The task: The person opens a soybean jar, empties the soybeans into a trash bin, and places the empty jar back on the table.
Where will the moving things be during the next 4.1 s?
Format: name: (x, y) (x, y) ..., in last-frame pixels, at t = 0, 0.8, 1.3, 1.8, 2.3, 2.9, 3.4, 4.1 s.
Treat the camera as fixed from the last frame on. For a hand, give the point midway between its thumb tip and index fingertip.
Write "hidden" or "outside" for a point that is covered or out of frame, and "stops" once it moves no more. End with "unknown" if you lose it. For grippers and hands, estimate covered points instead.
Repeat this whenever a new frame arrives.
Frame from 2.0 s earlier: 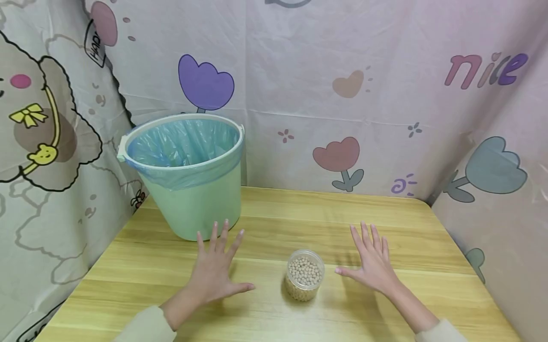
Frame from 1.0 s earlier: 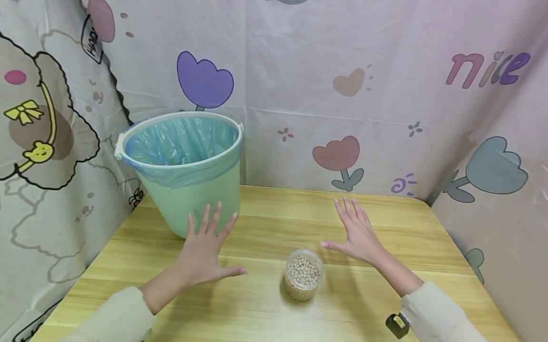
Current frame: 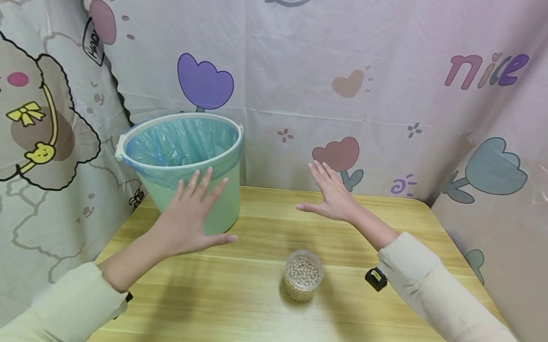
left hand: (224, 209) (179, 167) (147, 153) (124, 145) (122, 146) (124, 150) (132, 152) (141, 156)
right hand: (299, 185) (274, 162) (251, 160) (232, 160) (219, 158) (217, 159) unknown

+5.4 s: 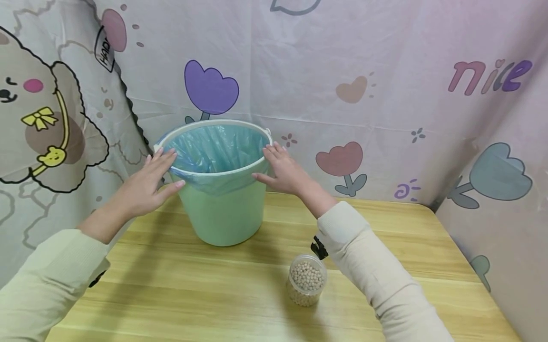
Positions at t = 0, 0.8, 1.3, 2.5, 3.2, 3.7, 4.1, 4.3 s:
green trash bin with blue liner: (218, 181) (229, 183) (233, 184) (256, 185) (266, 186) (275, 186) (283, 186) (286, 186)
left hand: (170, 168) (183, 169) (190, 171) (217, 174) unknown
right hand: (253, 161) (265, 163) (271, 164) (299, 170) (310, 173) (319, 175) (329, 176) (333, 176)

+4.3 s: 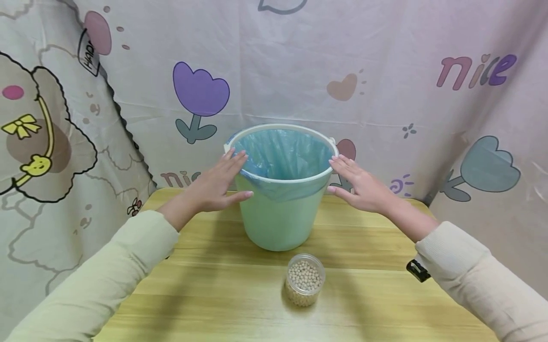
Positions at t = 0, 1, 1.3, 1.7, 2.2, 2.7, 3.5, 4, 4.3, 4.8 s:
green trash bin with blue liner: (280, 186) (296, 188) (301, 189) stops
left hand: (242, 175) (266, 176) (271, 177) (275, 180) (268, 194) (256, 221) (257, 265) (269, 279) (277, 283) (294, 285)

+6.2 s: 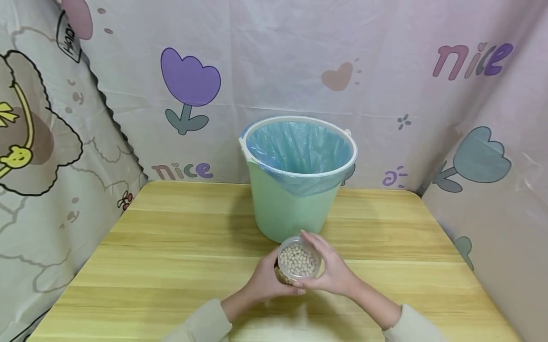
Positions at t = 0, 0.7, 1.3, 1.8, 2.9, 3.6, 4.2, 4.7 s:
clear plastic soybean jar: (296, 264) (295, 261) (293, 264) (289, 259) (289, 253) (285, 253) (288, 257) (288, 263)
clear round jar lid: (299, 257) (297, 253) (295, 256) (291, 251) (292, 244) (287, 244) (290, 247) (291, 254)
left hand: (295, 269) (294, 263) (292, 267) (288, 264) (289, 256) (284, 258) (288, 259) (287, 267)
right hand: (293, 260) (288, 256) (287, 260) (295, 251) (287, 248) (292, 246) (283, 250) (283, 256)

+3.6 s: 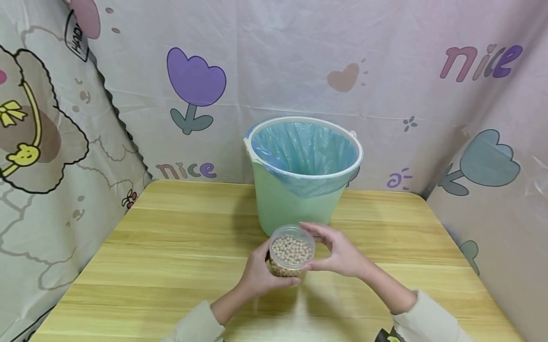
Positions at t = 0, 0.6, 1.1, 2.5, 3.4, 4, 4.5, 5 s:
clear plastic soybean jar: (289, 255) (292, 258) (292, 264) (293, 271) (289, 274) (277, 259) (267, 253) (257, 243)
clear round jar lid: (292, 245) (295, 249) (296, 255) (296, 263) (297, 260) (320, 254) (328, 259) (328, 270)
left hand: (288, 259) (292, 260) (292, 268) (293, 271) (288, 277) (275, 263) (263, 257) (252, 249)
right hand: (297, 247) (287, 252) (288, 258) (287, 267) (291, 266) (309, 255) (318, 263) (319, 275)

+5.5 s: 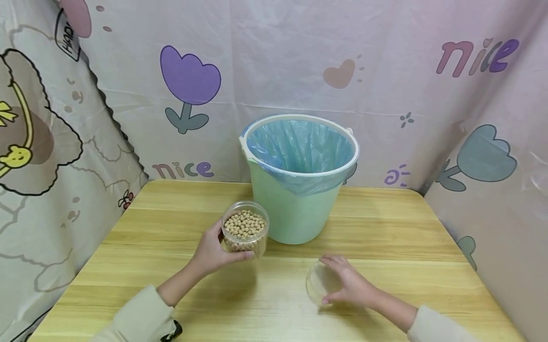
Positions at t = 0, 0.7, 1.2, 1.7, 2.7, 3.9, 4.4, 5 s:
clear plastic soybean jar: (245, 229) (234, 202) (229, 187) (225, 178) (220, 158) (227, 137) (232, 130) (238, 130)
left hand: (238, 233) (228, 205) (223, 190) (220, 181) (215, 163) (221, 140) (226, 132) (228, 133)
right hand: (316, 283) (316, 292) (317, 280) (331, 236) (354, 171) unknown

